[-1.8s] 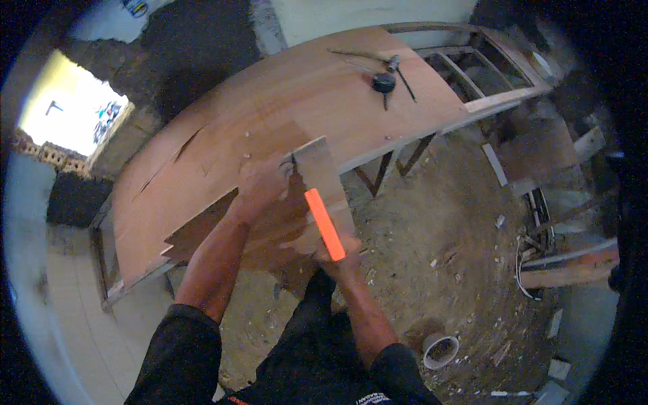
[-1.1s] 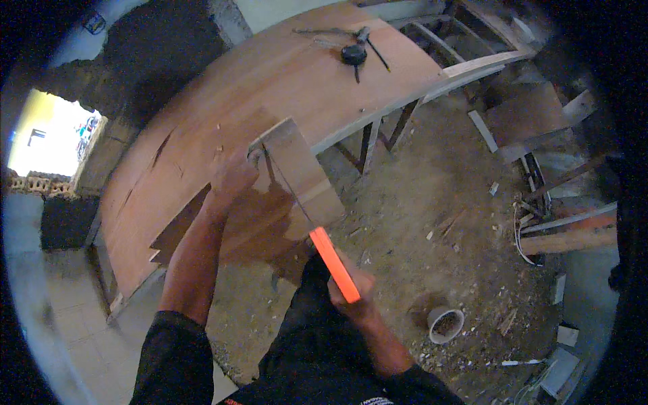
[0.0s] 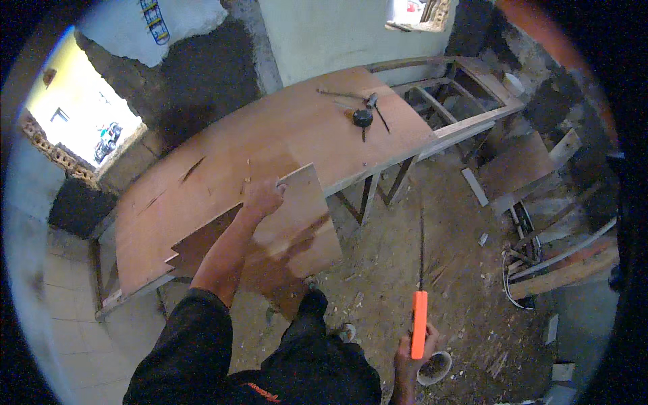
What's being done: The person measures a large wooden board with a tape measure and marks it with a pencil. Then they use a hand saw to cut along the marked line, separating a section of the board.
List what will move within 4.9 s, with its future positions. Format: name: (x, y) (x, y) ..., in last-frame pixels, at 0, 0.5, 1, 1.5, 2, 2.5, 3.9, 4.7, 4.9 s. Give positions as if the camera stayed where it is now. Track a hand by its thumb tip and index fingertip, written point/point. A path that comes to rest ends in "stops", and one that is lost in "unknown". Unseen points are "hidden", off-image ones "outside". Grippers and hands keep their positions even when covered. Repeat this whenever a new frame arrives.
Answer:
hand saw with orange handle: (420, 299) (430, 340) (421, 325) (372, 144) (204, 41) (193, 127) (152, 259) (152, 264) (148, 265)
loose plywood board: (268, 241) (279, 263) (267, 291) (229, 283) (151, 228) (195, 227) (206, 234) (208, 245) (209, 247)
short dark pencil: (278, 184) (292, 222) (224, 248) (144, 279) (104, 242) hidden hidden hidden hidden
left hand: (283, 189)/(275, 188) (300, 222)/(288, 213) (231, 259)/(222, 255) (146, 278)/(153, 274) (104, 240)/(112, 235) (138, 245)/(147, 242) (150, 219)/(149, 212) (150, 211)/(153, 216) (150, 210)/(154, 215)
right hand: (405, 331)/(423, 323) (415, 360)/(417, 362) (409, 343)/(407, 344) (378, 214)/(395, 185) (231, 82)/(240, 54) (207, 143)/(215, 127) (154, 285)/(161, 280) (154, 287)/(157, 280) (150, 287)/(152, 280)

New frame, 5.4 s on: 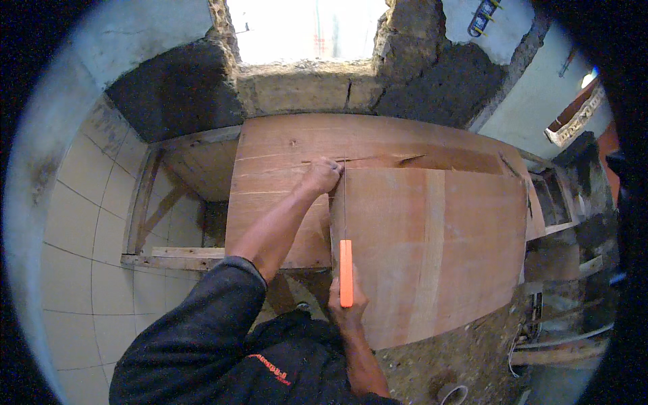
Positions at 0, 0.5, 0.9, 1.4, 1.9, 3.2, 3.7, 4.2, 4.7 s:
hand saw with orange handle: (345, 250) (344, 247) (357, 234) (351, 222) (352, 216) (349, 195) (351, 231) (351, 196) (353, 218)
right hand: (337, 278)/(349, 265) (338, 279)/(346, 266) (349, 271)/(355, 261) (345, 254)/(354, 239) (346, 246)/(350, 241) (343, 245)/(344, 237) (345, 252)/(348, 242) (345, 228)/(346, 224) (348, 255)/(350, 255)

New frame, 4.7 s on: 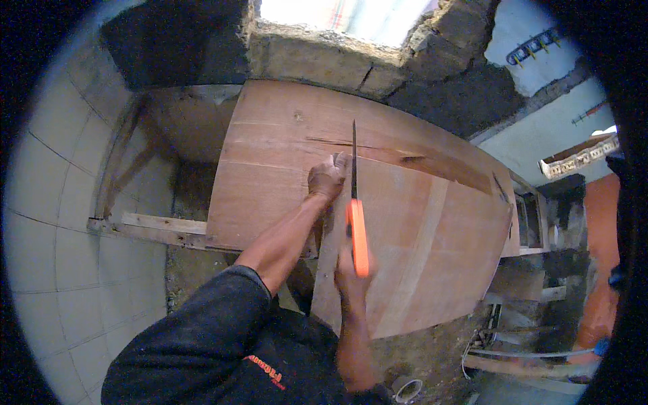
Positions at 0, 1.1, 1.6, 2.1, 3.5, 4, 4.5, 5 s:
hand saw with orange handle: (356, 211) (356, 230) (358, 233) (361, 261) (357, 270) (349, 257) (348, 245) (352, 245)
right hand: (346, 249)/(348, 249) (348, 268)/(351, 263) (350, 272)/(353, 261) (351, 284)/(352, 286) (340, 291)/(344, 288) (340, 281)/(346, 267) (339, 277)/(342, 275) (343, 276)/(346, 276)

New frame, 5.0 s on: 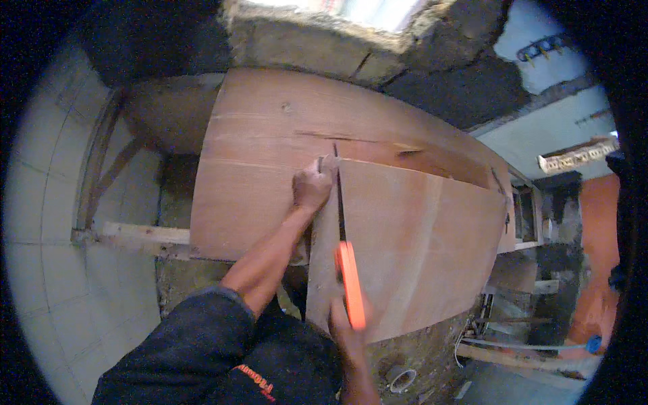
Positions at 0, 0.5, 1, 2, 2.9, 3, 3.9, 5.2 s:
hand saw with orange handle: (346, 252) (343, 249) (342, 248) (343, 225) (350, 320) (358, 322) (341, 298) (381, 238)
left hand: (331, 159)/(323, 169) (329, 160)/(322, 169) (329, 158)/(320, 168) (327, 157)/(318, 167) (326, 152)/(315, 162) (326, 152)/(316, 162) (327, 173)/(321, 177) (335, 174)/(335, 161)
right hand: (337, 286)/(340, 285) (334, 289)/(337, 286) (330, 283)/(334, 281) (331, 268)/(334, 272) (331, 362)/(343, 346) (334, 361)/(344, 349) (330, 339)/(332, 343) (341, 258)/(381, 248)

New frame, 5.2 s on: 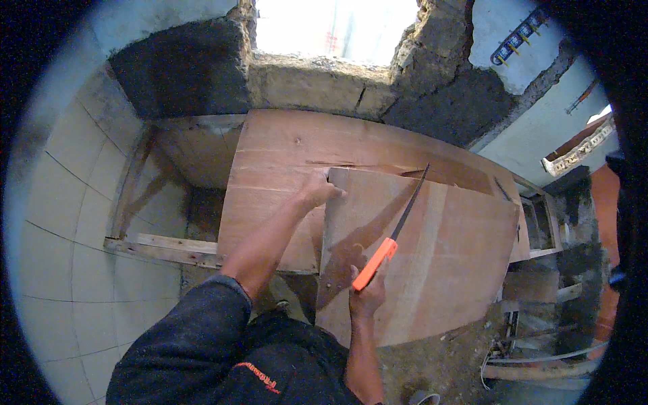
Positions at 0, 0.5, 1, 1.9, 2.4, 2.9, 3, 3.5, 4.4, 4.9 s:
hand saw with orange handle: (386, 248) (382, 240) (371, 237) (434, 336) (475, 320) (497, 264) (496, 267) (481, 268) (502, 267) (503, 248)
loose plywood board: (421, 258) (422, 253) (422, 253) (426, 266) (424, 268) (439, 257) (443, 255) (454, 253) (468, 244) (476, 235)
small plywood offcut: (339, 182) (347, 293) hidden hidden hidden hidden hidden hidden hidden hidden
left hand: (342, 194)/(342, 184) (341, 282)/(343, 278) (276, 297)/(274, 271) (335, 227)/(339, 209) (339, 232)/(326, 224) (369, 226)/(348, 218) (385, 222)/(369, 213) (483, 200)/(477, 189) (496, 201)/(490, 196) (502, 198)/(498, 196)
right hand: (351, 269)/(387, 258) (342, 265)/(380, 246) (335, 262)/(370, 246) (398, 358)/(431, 347) (460, 347)/(477, 331) (488, 288)/(499, 275) (487, 288)/(497, 276) (473, 293)/(487, 276) (502, 287)/(506, 279) (502, 264)/(509, 255)

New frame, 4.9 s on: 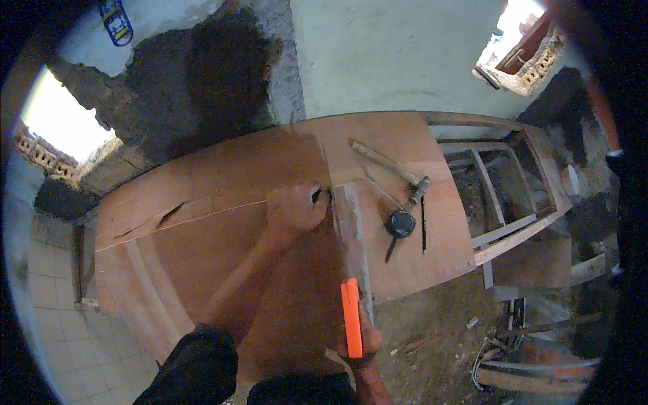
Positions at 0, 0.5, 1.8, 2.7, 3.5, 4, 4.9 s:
hand saw with orange handle: (348, 289) (352, 284) (356, 226) (354, 217) (346, 215) (349, 232) (356, 272)
loose plywood board: (248, 283) (247, 283) (236, 296) (238, 294) (234, 293) stops
left hand: (321, 196)/(314, 192) (329, 197)/(320, 196) (336, 192)/(327, 191) (337, 192)/(327, 193) (332, 194)/(323, 192) (323, 193)/(318, 193) (324, 197)/(318, 194)
right hand: (347, 319)/(357, 304) (346, 319)/(362, 299) (355, 283)/(361, 280) (355, 286)/(360, 288) (348, 272)/(352, 274) (350, 278)/(355, 278) (350, 300)/(356, 293)

